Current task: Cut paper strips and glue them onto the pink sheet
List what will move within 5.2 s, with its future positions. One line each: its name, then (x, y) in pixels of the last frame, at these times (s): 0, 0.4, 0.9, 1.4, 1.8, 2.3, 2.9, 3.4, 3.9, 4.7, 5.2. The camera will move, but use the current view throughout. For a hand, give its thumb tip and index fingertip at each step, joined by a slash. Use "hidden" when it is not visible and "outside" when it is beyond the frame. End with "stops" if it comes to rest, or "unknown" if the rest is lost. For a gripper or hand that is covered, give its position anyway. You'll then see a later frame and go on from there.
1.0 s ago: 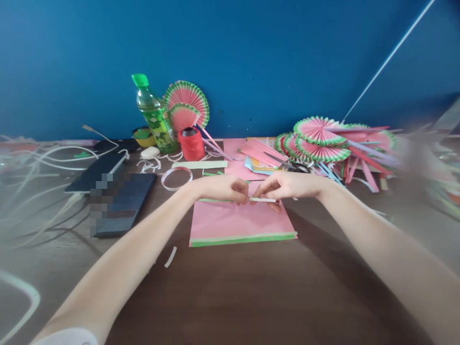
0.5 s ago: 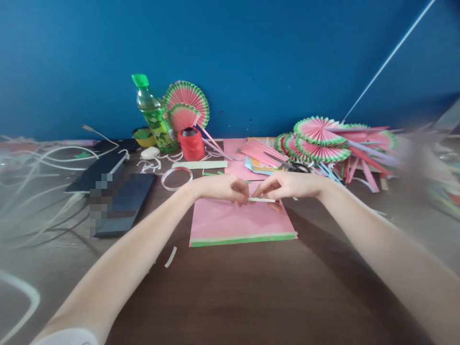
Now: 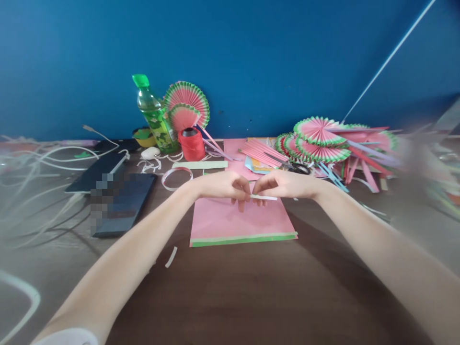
left hand: (248, 201)/(247, 204) (250, 201)/(249, 202) (250, 201)/(249, 202) (248, 201)/(248, 202) (246, 202)/(247, 203) (244, 203)/(249, 203) (246, 201)/(247, 202) (243, 198)/(248, 200) (248, 197)/(248, 198) (248, 193)/(247, 195) (245, 192)/(244, 194)
right hand: (259, 198)/(255, 203) (259, 198)/(258, 203) (258, 198)/(257, 204) (258, 199)/(255, 205) (258, 200)/(255, 206) (259, 199)/(258, 205) (261, 199)/(257, 204) (261, 197)/(255, 202) (262, 195)/(256, 200) (261, 192)/(254, 199) (257, 187)/(257, 199)

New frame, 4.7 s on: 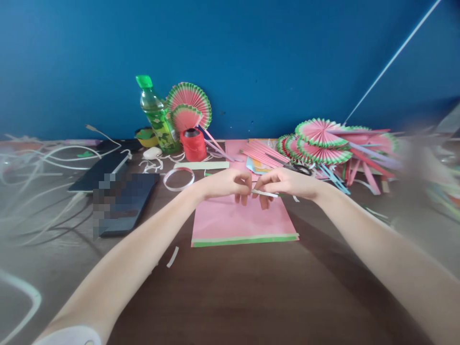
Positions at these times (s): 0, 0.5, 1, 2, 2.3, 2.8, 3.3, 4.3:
green paper strip: (246, 192) (246, 191) (246, 193) (243, 199) (241, 203) (240, 202) (240, 198) (237, 199)
roll of double-sided tape: (179, 179) (179, 179) (179, 179) (179, 179) (179, 179) (175, 180) (198, 179) (231, 176)
left hand: (249, 194)/(249, 196) (247, 193)/(246, 195) (247, 193)/(246, 194) (218, 197)/(216, 201) (196, 181)/(194, 183) (192, 190)/(184, 188) (211, 184)/(209, 183) (231, 194)/(244, 186)
right hand: (263, 194)/(256, 200) (259, 188)/(259, 200) (254, 194)/(257, 202) (274, 203)/(285, 208) (273, 202)/(291, 202) (253, 196)/(267, 197) (248, 188)/(264, 197) (249, 182)/(243, 169)

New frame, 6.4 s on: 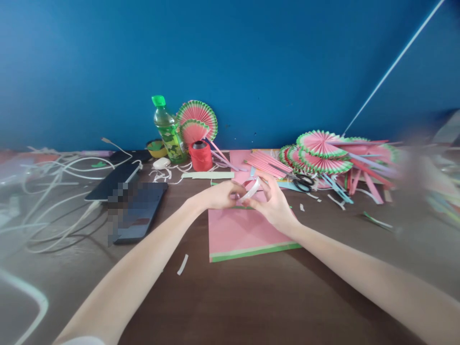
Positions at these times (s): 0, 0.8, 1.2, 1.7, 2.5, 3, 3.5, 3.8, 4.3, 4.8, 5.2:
roll of double-sided tape: (247, 188) (243, 184) (238, 186) (235, 184) (232, 183) (229, 177) (194, 186) stops
white piece of tape: hidden hidden hidden (251, 184) (252, 186) (247, 192) (237, 194) (238, 195) (241, 200) (245, 212) (239, 213)
left hand: (239, 205)/(245, 206) (242, 200)/(256, 193) (234, 191)/(238, 195) (228, 187)/(240, 192) (232, 183)/(235, 191) (235, 176)/(241, 179) (197, 188)/(200, 190) (224, 184)/(225, 186) (225, 200)/(228, 203) (232, 214)/(232, 218) (224, 211)/(229, 215)
right hand: (244, 201)/(256, 175) (250, 194)/(257, 179) (257, 184)/(261, 187) (259, 183)/(263, 186) (260, 187)/(262, 190) (258, 194)/(260, 196) (248, 195)/(250, 198) (249, 192)/(252, 197) (247, 200)/(255, 205) (254, 211)/(259, 214) (247, 212)/(255, 216)

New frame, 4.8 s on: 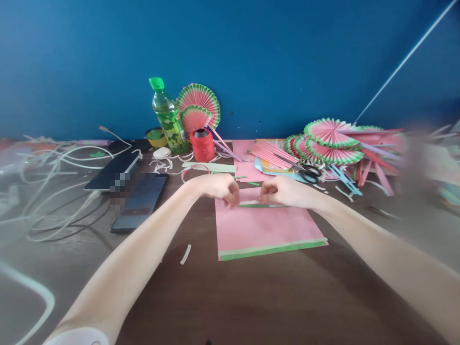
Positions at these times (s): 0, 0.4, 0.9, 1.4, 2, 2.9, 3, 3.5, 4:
left hand: (235, 204)/(235, 209) (226, 201)/(231, 206) (230, 206)/(225, 208) stops

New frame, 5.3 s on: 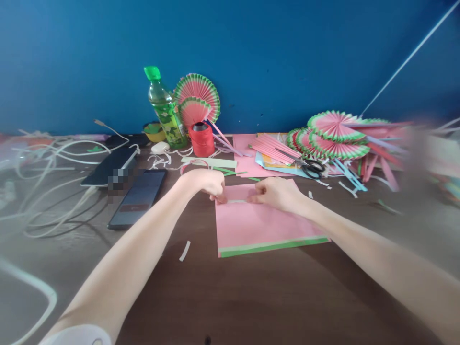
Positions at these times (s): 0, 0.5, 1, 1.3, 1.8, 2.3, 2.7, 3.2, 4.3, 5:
green paper strip: (250, 201) (250, 201) (250, 201) (249, 200) (250, 200) (254, 194) (255, 194) (258, 194) (271, 197) (272, 197)
pink sheet with green edge: (267, 218) (267, 218) (267, 218) (267, 218) (269, 217) (278, 219) stops
white piece of tape: (239, 201) (241, 201) (241, 201) (243, 200) (242, 200) (248, 194) (251, 194) (251, 193) (258, 195) (259, 193)
left hand: (224, 203)/(216, 205) (227, 196)/(230, 198) (235, 204)/(229, 199) (238, 200)/(228, 198) (239, 201)/(228, 198) (242, 200)/(240, 197) (243, 195)/(244, 199) (241, 195)/(240, 197) (253, 195)/(252, 196) (254, 192)/(254, 194)
right hand: (247, 199)/(268, 198) (247, 197)/(267, 199) (256, 200)/(255, 199) (256, 198)/(253, 198) (258, 197)/(255, 199) (261, 194)/(258, 195) (260, 196)/(260, 200) (263, 199)/(266, 201) (260, 197)/(262, 203) (261, 195)/(260, 201)

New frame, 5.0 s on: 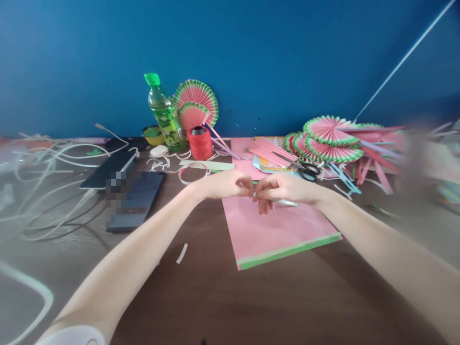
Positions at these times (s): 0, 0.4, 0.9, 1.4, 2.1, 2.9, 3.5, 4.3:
green paper strip: (268, 199) (268, 199) (268, 199) (268, 199) (269, 193) (269, 191) (264, 191) (262, 191)
white piece of tape: (255, 196) (255, 196) (255, 195) (254, 194) (229, 187) (215, 172) hidden hidden
left hand: (250, 195)/(251, 196) (253, 194)/(251, 198) (253, 194)/(252, 197) (247, 192)/(251, 196) (218, 185)/(218, 189) (205, 171)/(198, 175) (249, 188)/(248, 191) (245, 178)/(247, 178)
right hand: (257, 197)/(257, 204) (260, 199)/(256, 204) (260, 197)/(257, 204) (259, 198)/(256, 203) (264, 195)/(265, 200) (274, 192)/(264, 193) (267, 191)/(259, 196) (262, 192)/(262, 199)

